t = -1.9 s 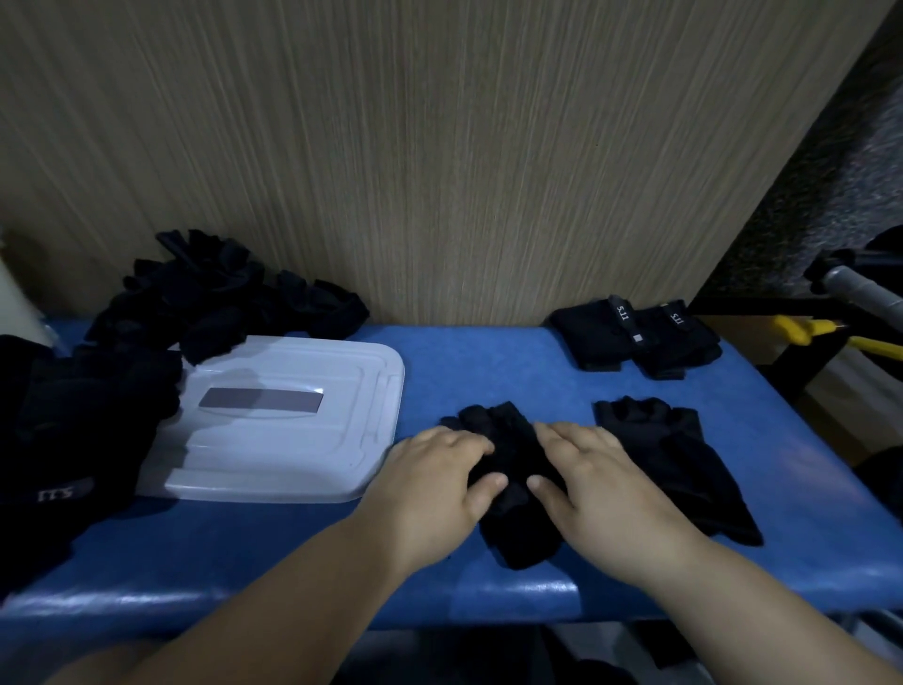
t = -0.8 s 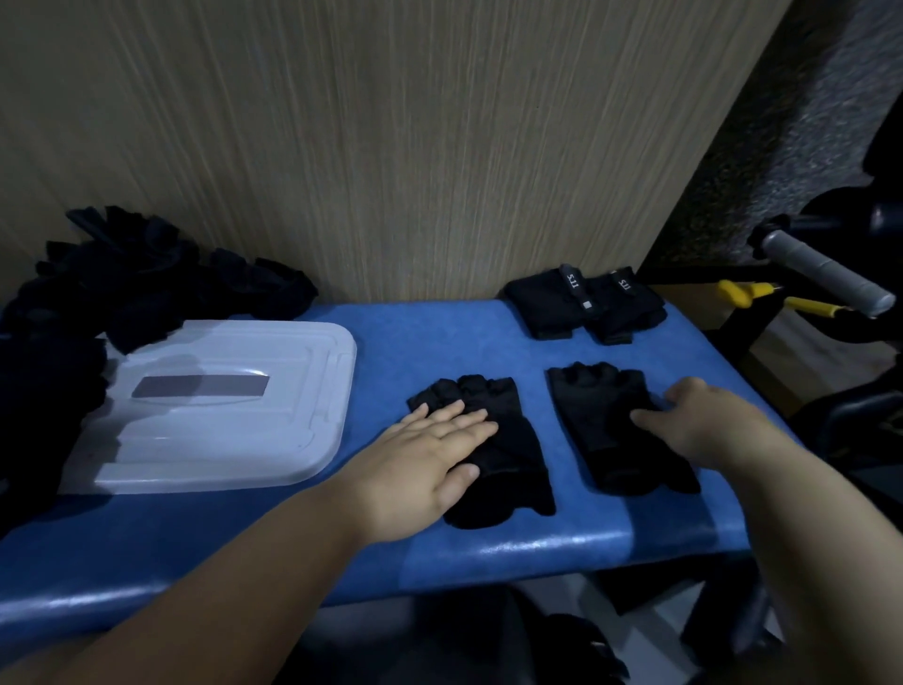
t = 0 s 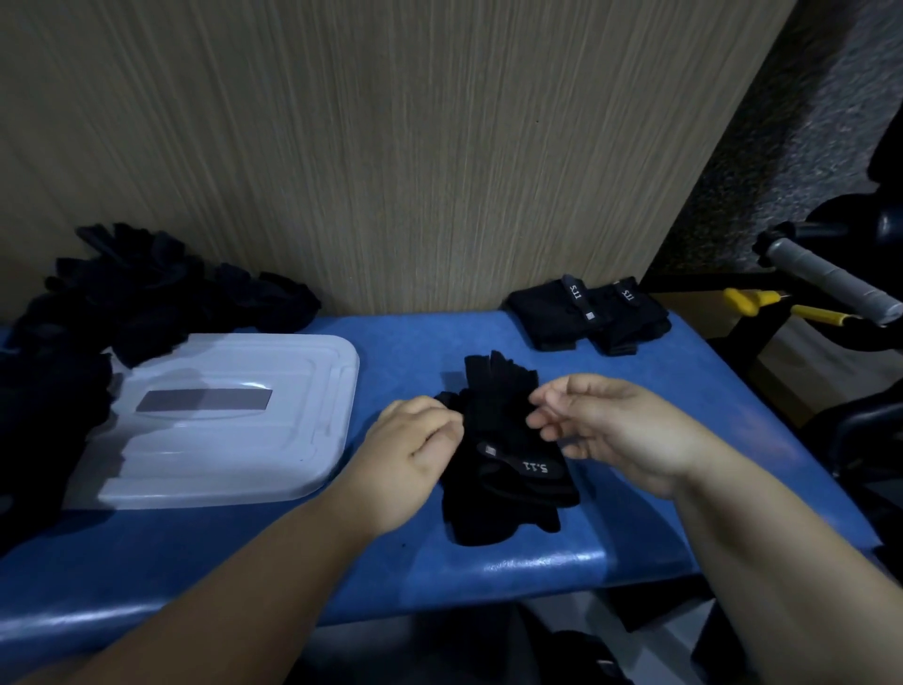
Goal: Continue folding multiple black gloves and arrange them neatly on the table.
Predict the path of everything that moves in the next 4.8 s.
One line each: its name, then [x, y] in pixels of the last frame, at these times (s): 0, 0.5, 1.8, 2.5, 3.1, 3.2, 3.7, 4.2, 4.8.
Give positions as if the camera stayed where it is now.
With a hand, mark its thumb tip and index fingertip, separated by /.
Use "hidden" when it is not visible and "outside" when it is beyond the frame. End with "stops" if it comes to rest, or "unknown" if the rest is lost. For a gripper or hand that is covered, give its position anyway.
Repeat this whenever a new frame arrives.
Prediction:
black fingerless glove: [487, 506] [487, 506] [487, 515] [487, 510] [490, 505] [492, 507] [505, 442] [482, 421] [481, 441]
black fingerless glove: [511, 431] [499, 431] [489, 453] [484, 454] [491, 452] [493, 453] [492, 411] [484, 402] [480, 432]
left hand: [452, 419]/[461, 438] [479, 441]/[456, 380] [472, 458]/[463, 435] [469, 478]/[470, 414] [435, 499]/[492, 454] [445, 508]/[489, 455] [468, 437]/[464, 442] [462, 462]/[456, 407] [439, 423]/[417, 361]
right hand: [541, 395]/[531, 405] [514, 422]/[524, 390] [508, 465]/[504, 401] [495, 468]/[495, 407] [565, 468]/[521, 458] [567, 483]/[516, 457] [538, 520]/[514, 451] [509, 420]/[501, 428] [510, 424]/[526, 412]

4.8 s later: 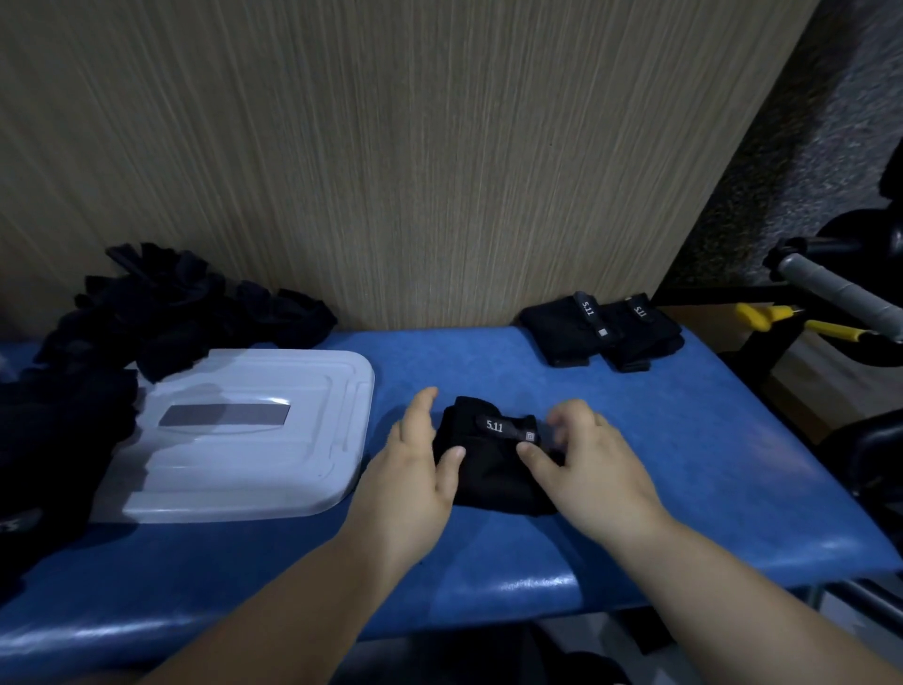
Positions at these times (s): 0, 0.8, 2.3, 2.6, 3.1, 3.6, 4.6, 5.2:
black fingerless glove: [497, 458] [491, 466] [501, 317] [494, 333] [499, 337] [502, 336] [494, 336] [494, 336]
black fingerless glove: [497, 449] [491, 462] [501, 316] [494, 332] [499, 336] [502, 335] hidden hidden
left hand: [455, 439]/[433, 378] [465, 466]/[436, 425] [489, 309]/[490, 318] [488, 317]/[466, 321] [478, 330]/[479, 292] [504, 338]/[497, 310] [280, 464]/[286, 443] outside
right hand: [525, 441]/[541, 429] [503, 462]/[513, 430] [517, 295]/[538, 293] [515, 312]/[539, 316] [522, 321]/[528, 294] [527, 323]/[537, 298] [358, 404]/[357, 410] [71, 419]/[117, 382]

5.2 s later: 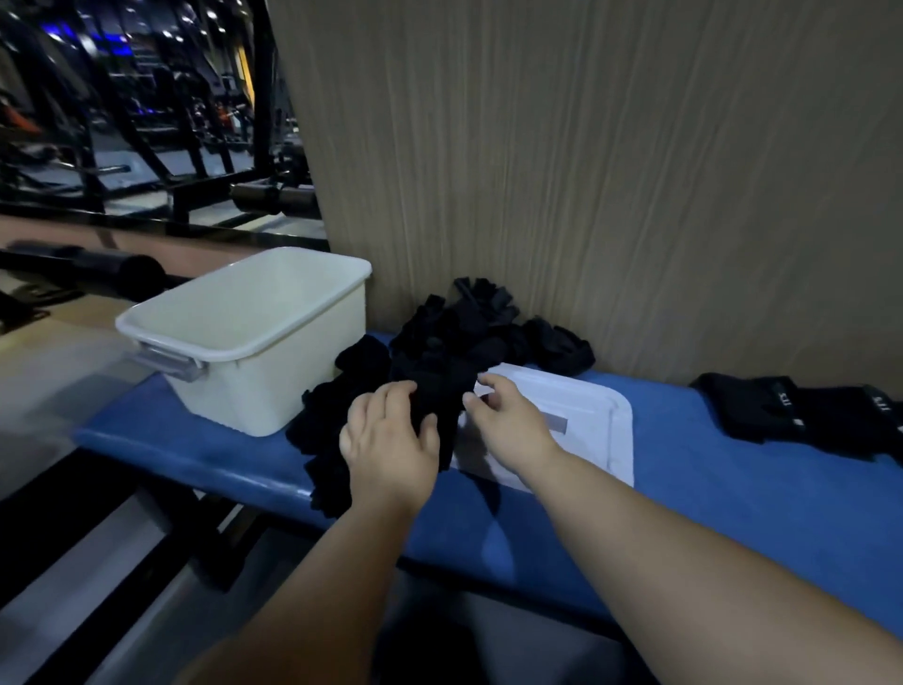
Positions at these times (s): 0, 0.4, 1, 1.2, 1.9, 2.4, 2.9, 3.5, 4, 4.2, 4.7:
black fingerless glove: [444, 388] [443, 381] [733, 454] [752, 489] [784, 507] [782, 510] [798, 514] [811, 510] [794, 490] [805, 495] [779, 513]
left hand: [427, 411]/[410, 384] [437, 392]/[412, 357] [693, 468]/[694, 448] [751, 510]/[729, 466] [749, 534]/[745, 513] [735, 514]/[737, 511] [742, 504]/[724, 508] [740, 506]/[732, 508] [727, 488]/[722, 498] [751, 502]/[733, 513] [731, 476]/[732, 483]
right hand: [465, 389]/[476, 372] [462, 364]/[486, 342] [728, 466]/[754, 422] [769, 495]/[755, 471] [799, 549]/[798, 517] [789, 550]/[773, 518] [783, 533]/[828, 543] [812, 511]/[860, 542] [781, 514]/[810, 519] [815, 522]/[855, 524] [815, 549]/[837, 538]

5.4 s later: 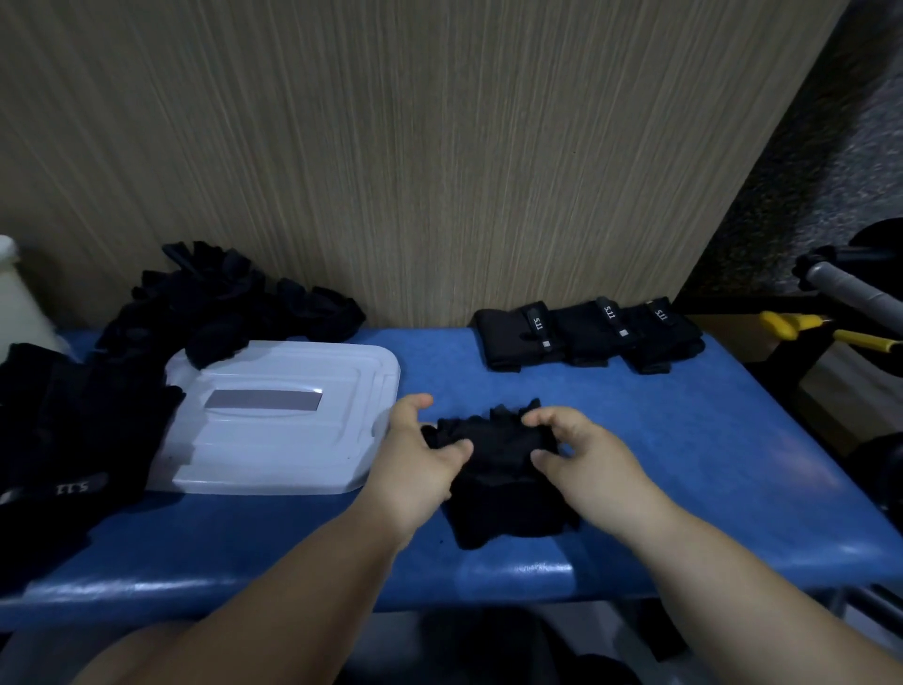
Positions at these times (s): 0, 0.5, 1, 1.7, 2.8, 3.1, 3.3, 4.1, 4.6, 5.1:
black fingerless glove: [502, 476] [482, 479] [497, 482] [512, 481] [639, 451] [654, 441] stops
black fingerless glove: hidden hidden hidden hidden hidden [70, 461] [70, 461] [94, 431] [181, 405] [373, 399]
left hand: [469, 431]/[437, 391] [461, 420]/[432, 408] [492, 477]/[505, 457] [493, 481]/[503, 429] [620, 447]/[604, 397] [472, 440]/[462, 397] [336, 443]/[337, 412] [104, 461]/[87, 419] [179, 428]/[190, 387] [377, 388]/[386, 380]
right hand: [534, 449]/[518, 421] [489, 485]/[477, 432] [494, 481]/[496, 413] [526, 450]/[549, 450] [678, 420]/[660, 390] [551, 428]/[531, 415] [435, 454]/[416, 448] [126, 422]/[167, 385] [230, 374]/[217, 351] [399, 388]/[397, 348]

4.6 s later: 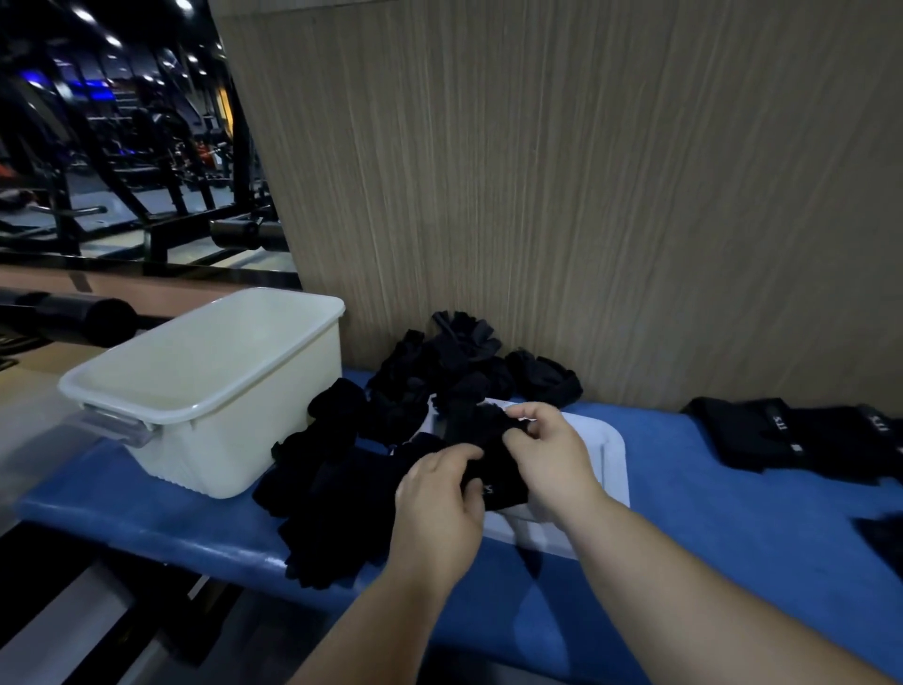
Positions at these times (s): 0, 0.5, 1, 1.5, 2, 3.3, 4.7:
black fingerless glove: [886, 540] [886, 540] [886, 540] [886, 540] [886, 540] outside [790, 579]
black fingerless glove: [488, 452] [678, 482] [744, 536] [823, 599] [819, 598] [842, 604] [842, 653]
left hand: [474, 470]/[480, 437] [673, 471]/[659, 462] [703, 516]/[712, 480] [753, 546]/[734, 500] [793, 588]/[779, 535] [812, 604]/[824, 575] [765, 541]/[730, 570]
right hand: [508, 430]/[503, 409] [684, 473]/[679, 434] [789, 504]/[788, 509] [842, 558]/[862, 519] [829, 560]/[831, 524] outside [841, 564]/[848, 539]

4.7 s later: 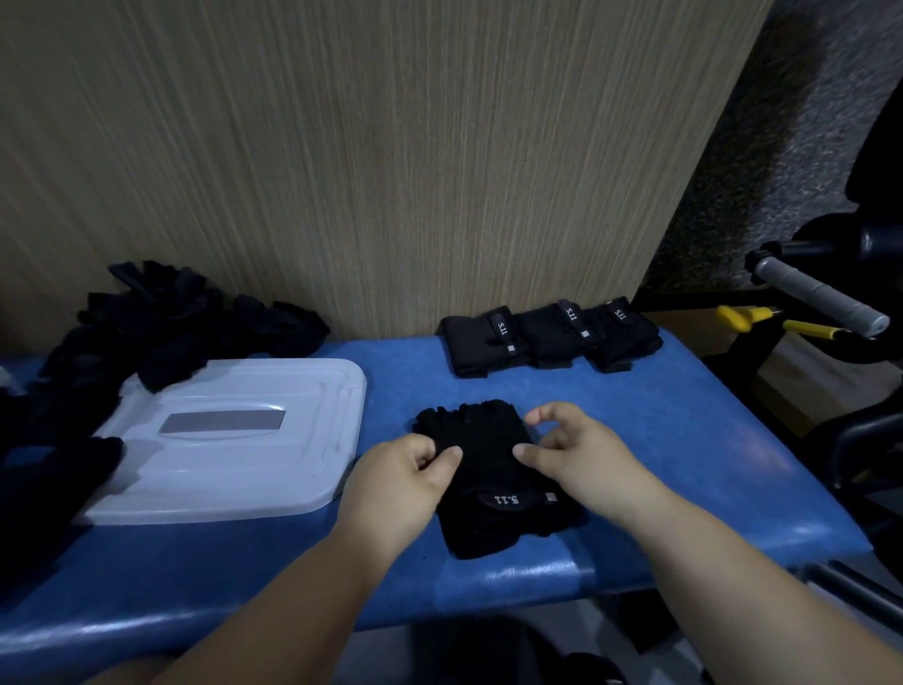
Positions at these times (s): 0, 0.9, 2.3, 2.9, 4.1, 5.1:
black fingerless glove: [494, 466] [481, 479] [477, 439] [488, 457] [475, 483] [414, 353]
black fingerless glove: [491, 525] [487, 527] [507, 475] [489, 462] [476, 485] [420, 356]
left hand: [455, 443]/[418, 480] [474, 476]/[488, 431] [462, 471]/[470, 473] [443, 446]/[426, 399] [464, 467]/[427, 436] [398, 346]/[407, 349]
right hand: [513, 444]/[523, 421] [487, 470]/[470, 423] [537, 530]/[504, 454] [504, 460]/[517, 447] [485, 463]/[516, 460] [425, 354]/[448, 338]

